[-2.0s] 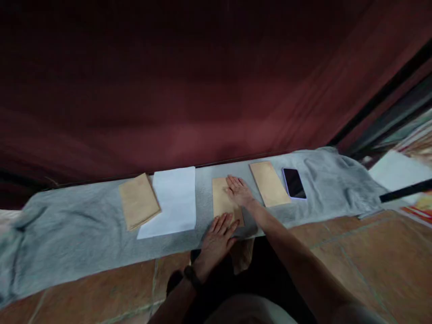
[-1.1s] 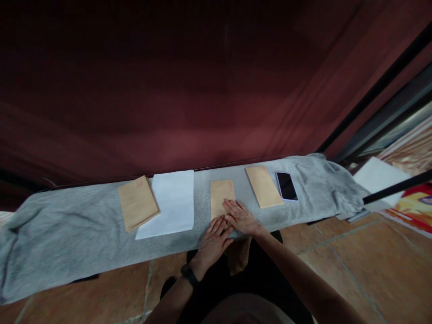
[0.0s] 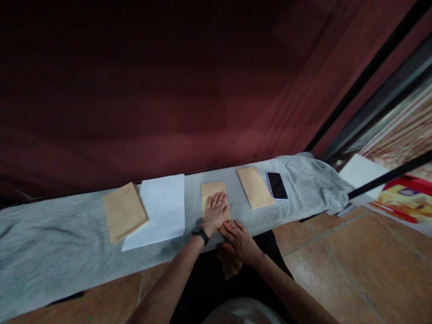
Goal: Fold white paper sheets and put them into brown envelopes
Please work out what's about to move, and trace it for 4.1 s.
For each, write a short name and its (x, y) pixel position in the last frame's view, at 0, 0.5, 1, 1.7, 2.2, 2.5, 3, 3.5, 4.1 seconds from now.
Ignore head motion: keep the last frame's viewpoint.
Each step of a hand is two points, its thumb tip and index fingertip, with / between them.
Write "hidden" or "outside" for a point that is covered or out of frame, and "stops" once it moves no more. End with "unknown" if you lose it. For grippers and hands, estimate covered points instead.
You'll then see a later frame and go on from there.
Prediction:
left hand: (226, 208)/(227, 195) (224, 209)/(227, 197) (223, 239)/(226, 222) (210, 251)/(213, 233) (209, 250)/(211, 233) (209, 250)/(210, 233) (229, 233)/(228, 217) (228, 214)/(229, 202) (217, 229)/(216, 215)
right hand: (224, 245)/(219, 229) (224, 243)/(219, 228) (226, 243)/(222, 227) (232, 241)/(229, 225) (219, 249)/(216, 233) (223, 245)/(220, 229) (229, 243)/(226, 229) stops

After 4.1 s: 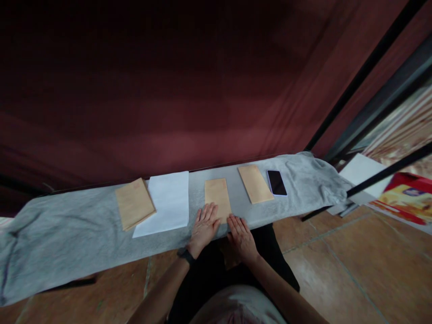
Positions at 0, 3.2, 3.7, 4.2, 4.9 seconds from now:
brown envelope: (217, 199) (254, 183) stops
white paper sheet: (166, 203) (166, 203) (166, 202) (179, 198) (173, 202)
right hand: (230, 234)/(227, 219) (191, 225)/(189, 214) (188, 226)/(186, 226) (217, 216)/(212, 216) (199, 224)/(198, 226)

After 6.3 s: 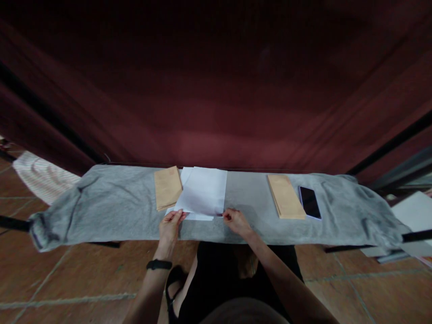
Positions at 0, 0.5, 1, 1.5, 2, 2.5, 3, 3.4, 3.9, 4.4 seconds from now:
white paper sheet: (203, 192) (203, 194) (204, 193) (206, 193) (205, 191) (230, 172) (239, 186) (227, 201) (216, 195) (239, 206)
white paper sheet: hidden hidden hidden hidden hidden (201, 178) (204, 196) (180, 192) (193, 182) (197, 193)
left hand: (184, 211)/(179, 214) (185, 211)/(181, 213) (187, 214)/(182, 214) (191, 210)/(187, 210) (194, 207)/(192, 210) (192, 207)/(203, 197) (203, 225)/(214, 215) (188, 207)/(193, 199) (200, 212)/(208, 202) (250, 238)/(256, 232)
right hand: (226, 218)/(223, 220) (224, 219)/(220, 218) (190, 218)/(192, 205) (197, 210)/(195, 209) (197, 211)/(193, 210) (234, 183)/(230, 186) (250, 214)/(239, 206) (229, 231)/(222, 227) (193, 220)/(190, 219) (260, 214)/(256, 214)

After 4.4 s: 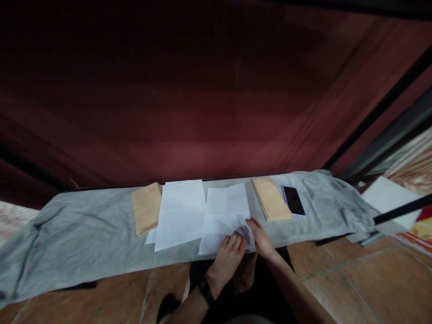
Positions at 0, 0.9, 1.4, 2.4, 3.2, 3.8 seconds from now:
white paper sheet: (226, 217) (234, 216) (235, 217) (237, 215) stops
left hand: (240, 249)/(246, 241) (225, 223)/(225, 211) (231, 217)/(224, 205) (232, 231)/(232, 215) (234, 246)/(241, 233) (233, 246)/(235, 230)
right hand: (248, 221)/(244, 222) (237, 218)/(235, 207) (241, 215)/(245, 203) (257, 237)/(259, 222) (243, 236)/(244, 221) (247, 233)/(248, 219)

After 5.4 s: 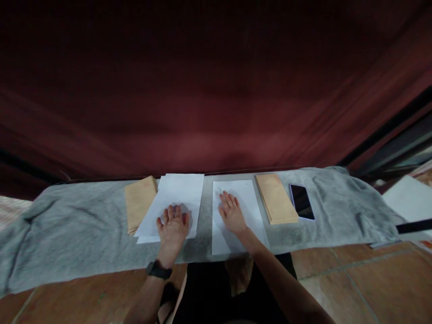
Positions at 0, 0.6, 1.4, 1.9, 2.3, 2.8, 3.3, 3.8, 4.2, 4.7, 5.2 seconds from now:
right hand: (220, 209)/(220, 197) (190, 235)/(186, 224) (192, 232)/(188, 221) (230, 204)/(229, 195) (242, 194)/(247, 184) (238, 204)/(240, 193) (237, 226)/(241, 211) (249, 238)/(254, 221) (259, 246)/(263, 229) (274, 249)/(275, 233) (233, 235)/(233, 220)

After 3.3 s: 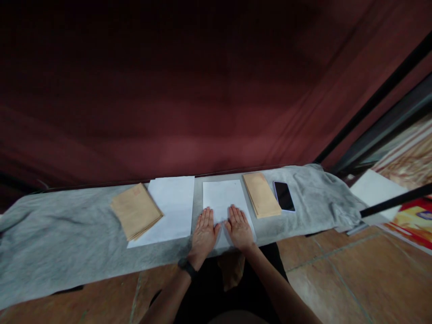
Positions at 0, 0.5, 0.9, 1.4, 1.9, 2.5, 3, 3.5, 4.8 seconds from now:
left hand: (218, 225)/(212, 211) (214, 235)/(207, 221) (208, 245)/(207, 230) (195, 252)/(204, 232) (230, 237)/(233, 220) (224, 231)/(220, 217) (212, 231)/(206, 218) (211, 226)/(206, 213) (218, 196)/(214, 187)
right hand: (226, 222)/(230, 209) (237, 232)/(242, 217) (247, 239)/(250, 223) (260, 240)/(260, 225) (222, 230)/(222, 217) (229, 226)/(230, 213) (239, 228)/(244, 213) (244, 228)/(246, 215) (226, 191)/(229, 183)

